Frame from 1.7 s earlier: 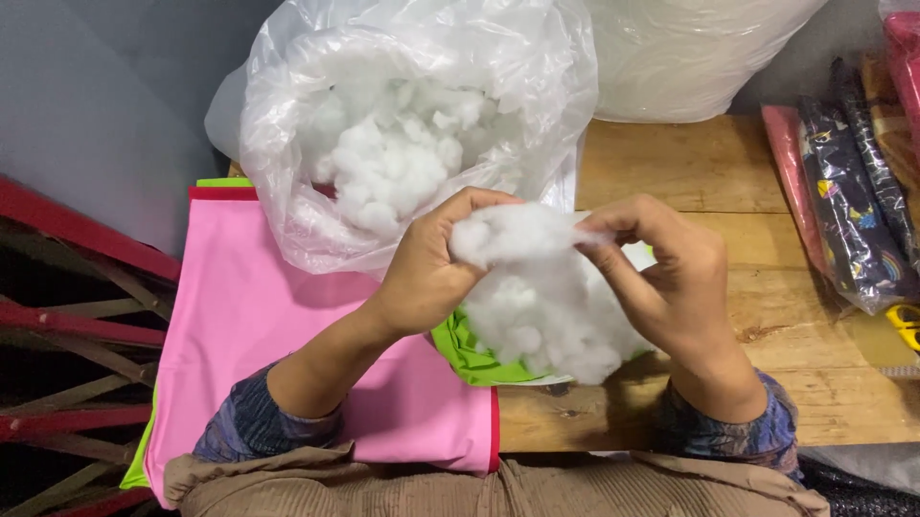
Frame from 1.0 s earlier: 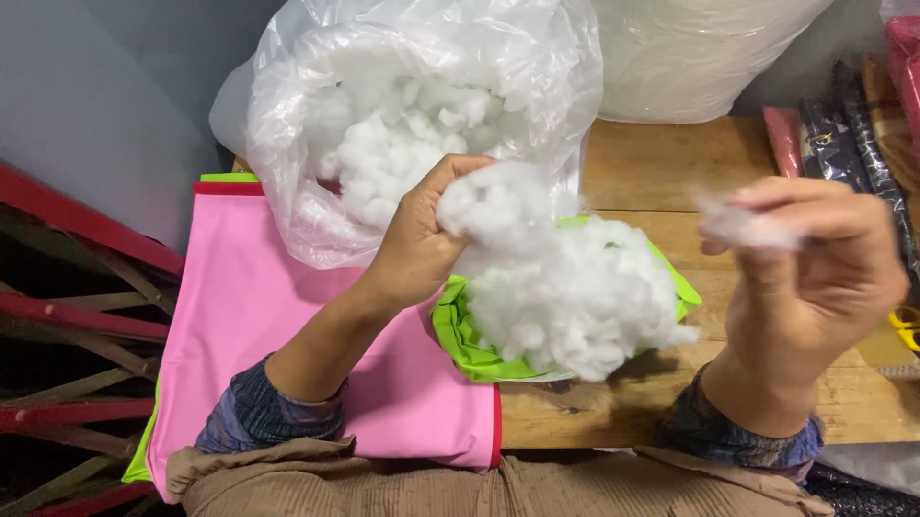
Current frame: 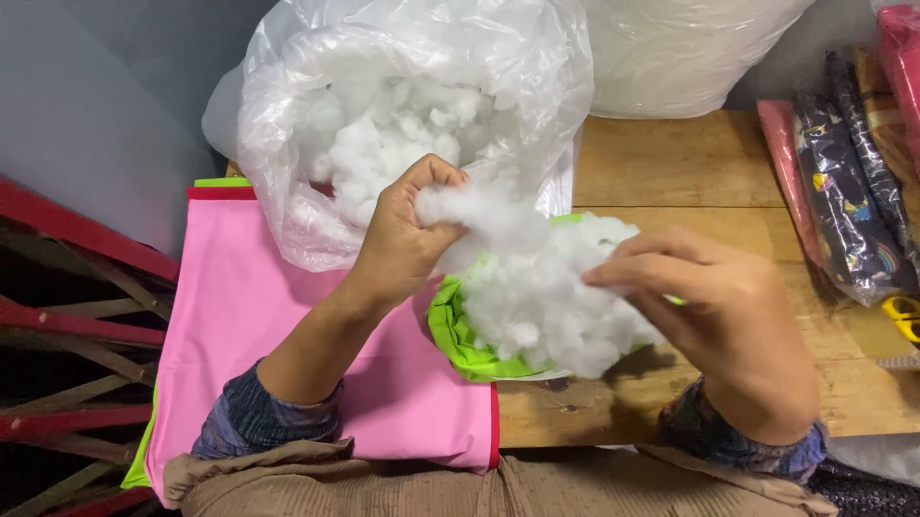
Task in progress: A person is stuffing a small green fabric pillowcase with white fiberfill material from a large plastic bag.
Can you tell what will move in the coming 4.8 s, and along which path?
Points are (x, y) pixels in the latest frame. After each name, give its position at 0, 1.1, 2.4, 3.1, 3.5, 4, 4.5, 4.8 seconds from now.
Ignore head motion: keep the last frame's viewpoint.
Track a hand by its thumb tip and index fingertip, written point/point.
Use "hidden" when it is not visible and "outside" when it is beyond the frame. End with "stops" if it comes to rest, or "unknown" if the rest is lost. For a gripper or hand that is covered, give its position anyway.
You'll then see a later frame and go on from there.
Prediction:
handful of white fiberfill: (471, 211) (499, 245) (514, 243) (520, 255) (556, 233) (518, 263) (576, 248) (558, 256)
left hand: (477, 223)/(461, 203) (504, 263)/(487, 228) (508, 251)/(486, 228) (520, 282)/(517, 224) (493, 234)/(472, 213) (518, 287)/(516, 226) (512, 257)/(497, 236) (512, 246)/(517, 231)
right hand: (606, 299)/(589, 283) (548, 266)/(546, 249) (586, 266)/(588, 260) (546, 278)/(545, 243) (675, 256)/(701, 229) (524, 320)/(530, 234) (649, 260)/(663, 254) (603, 259)/(619, 246)

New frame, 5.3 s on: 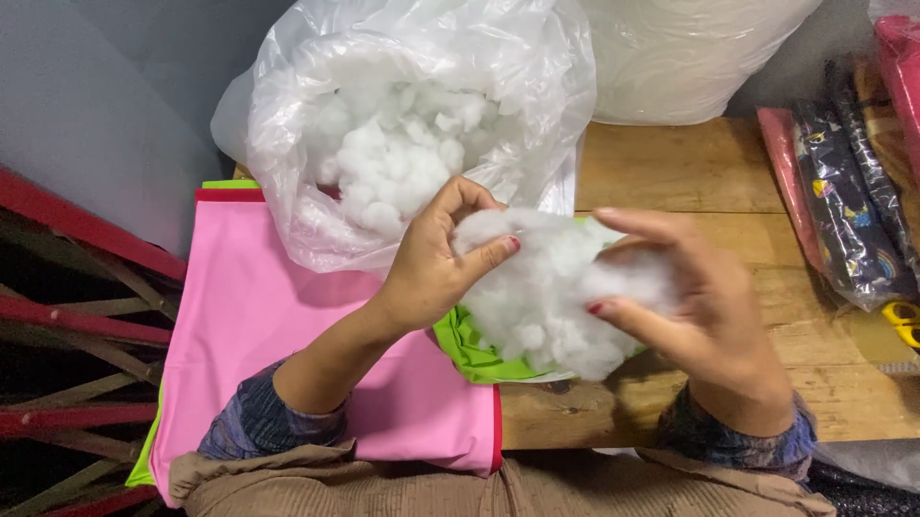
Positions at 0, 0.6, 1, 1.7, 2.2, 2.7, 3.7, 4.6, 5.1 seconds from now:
handful of white fiberfill: (553, 256) (571, 234) (670, 254) (567, 250) (541, 260) (583, 234) (589, 254) (548, 226) (709, 238)
left hand: (516, 241)/(491, 220) (501, 224)/(488, 209) (507, 229)/(464, 219) (517, 261)/(496, 249) (514, 248)/(492, 225) (509, 255)/(492, 249) (496, 223)/(476, 199) (515, 262)/(500, 202) (475, 208)/(458, 202)
right hand: (594, 308)/(611, 219) (634, 242)/(648, 237) (698, 265)/(728, 264) (604, 260)/(621, 250) (553, 308)/(569, 286) (612, 253)/(637, 243) (609, 297)/(648, 220) (568, 253)/(576, 239) (731, 251)/(742, 231)

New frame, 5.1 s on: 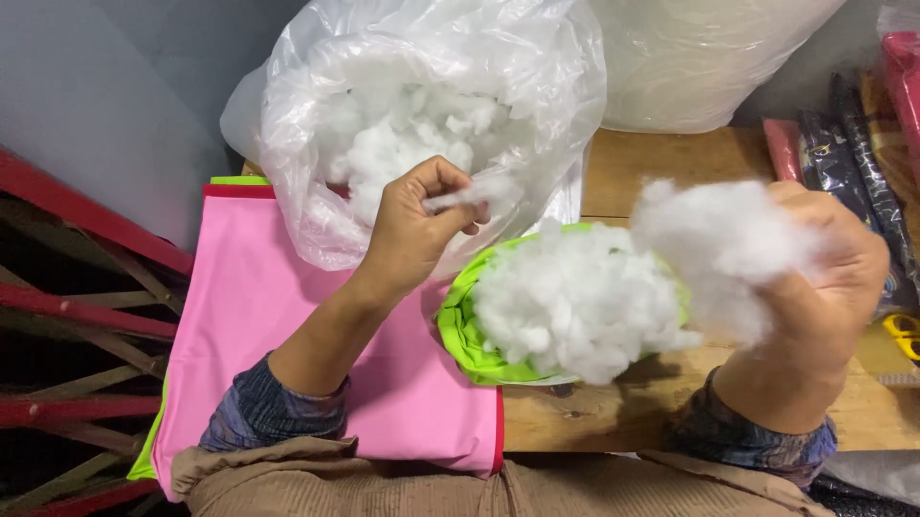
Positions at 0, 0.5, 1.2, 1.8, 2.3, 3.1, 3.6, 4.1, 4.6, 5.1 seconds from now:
handful of white fiberfill: (722, 244) (557, 256) (585, 305) (647, 289) (667, 311) (711, 341) (701, 329) (750, 337) (737, 296) (631, 275)
left hand: (488, 208)/(471, 202) (520, 248)/(518, 230) (494, 243)/(545, 259) (588, 280)/(594, 265) (593, 280)/(563, 296) (540, 250)/(559, 312) (624, 230)/(642, 247) (618, 208)/(627, 265) (672, 263)/(665, 259) (563, 278)/(579, 246)
right hand: (743, 258)/(753, 238) (585, 279)/(586, 262) (634, 335)/(618, 301) (727, 314)/(706, 275) (741, 371)/(728, 318) (781, 359)/(740, 336) (799, 406)/(766, 397) (805, 363)/(773, 345) (784, 303)/(775, 265) (697, 282)/(680, 237)

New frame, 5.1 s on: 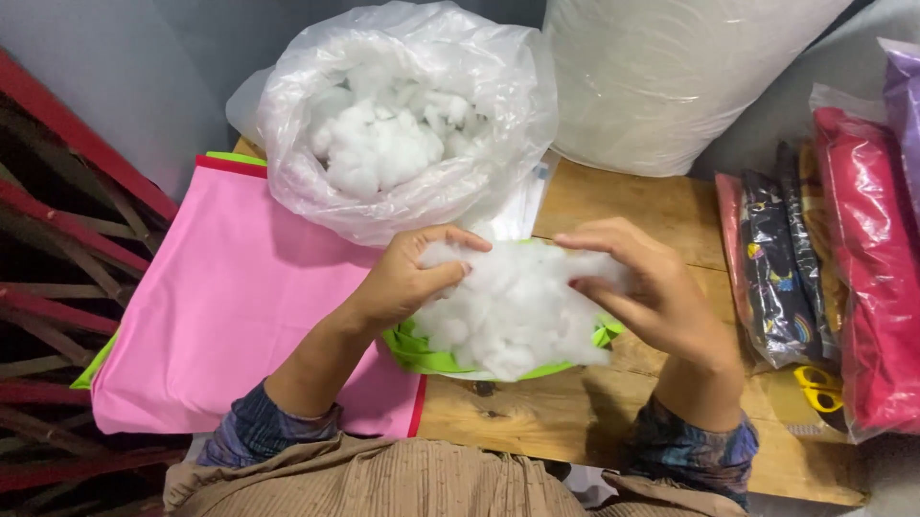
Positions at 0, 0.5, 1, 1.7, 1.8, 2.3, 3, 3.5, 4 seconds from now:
handful of white fiberfill: (520, 273) (495, 271) (485, 280) hidden hidden hidden hidden hidden hidden
left hand: (468, 269)/(487, 244) (475, 297)/(475, 295) (465, 295)/(473, 276) (494, 335)/(490, 278) (490, 339)/(488, 286) (492, 318)/(488, 230) (491, 276)/(497, 272) (472, 310)/(493, 263) (480, 334)/(479, 279)
right hand: (570, 285)/(555, 241) (527, 292)/(519, 261) (506, 286)/(500, 266) (512, 328)/(500, 283) (518, 331)/(502, 290) (574, 276)/(552, 252) (606, 258)/(597, 237) (496, 345)/(481, 289) (499, 327)/(488, 279)

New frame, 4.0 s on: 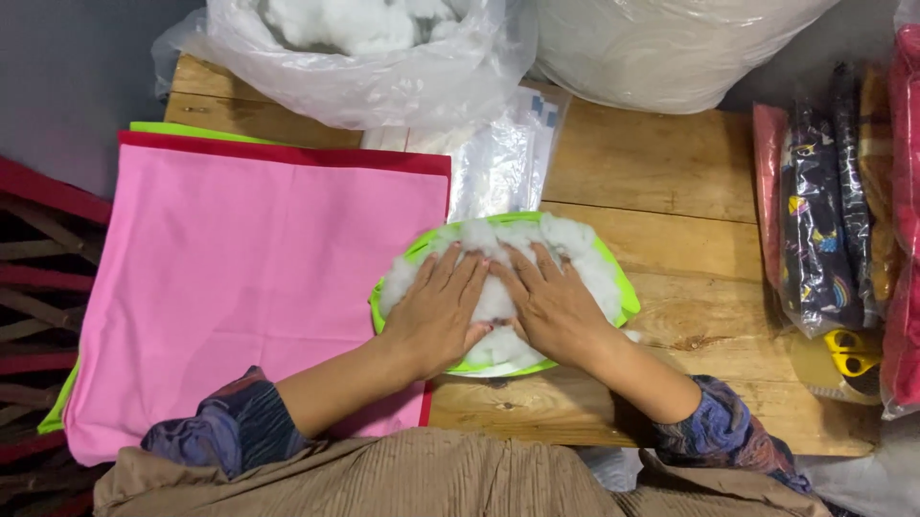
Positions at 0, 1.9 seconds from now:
left hand: (489, 328)/(483, 263) (180, 94)/outside

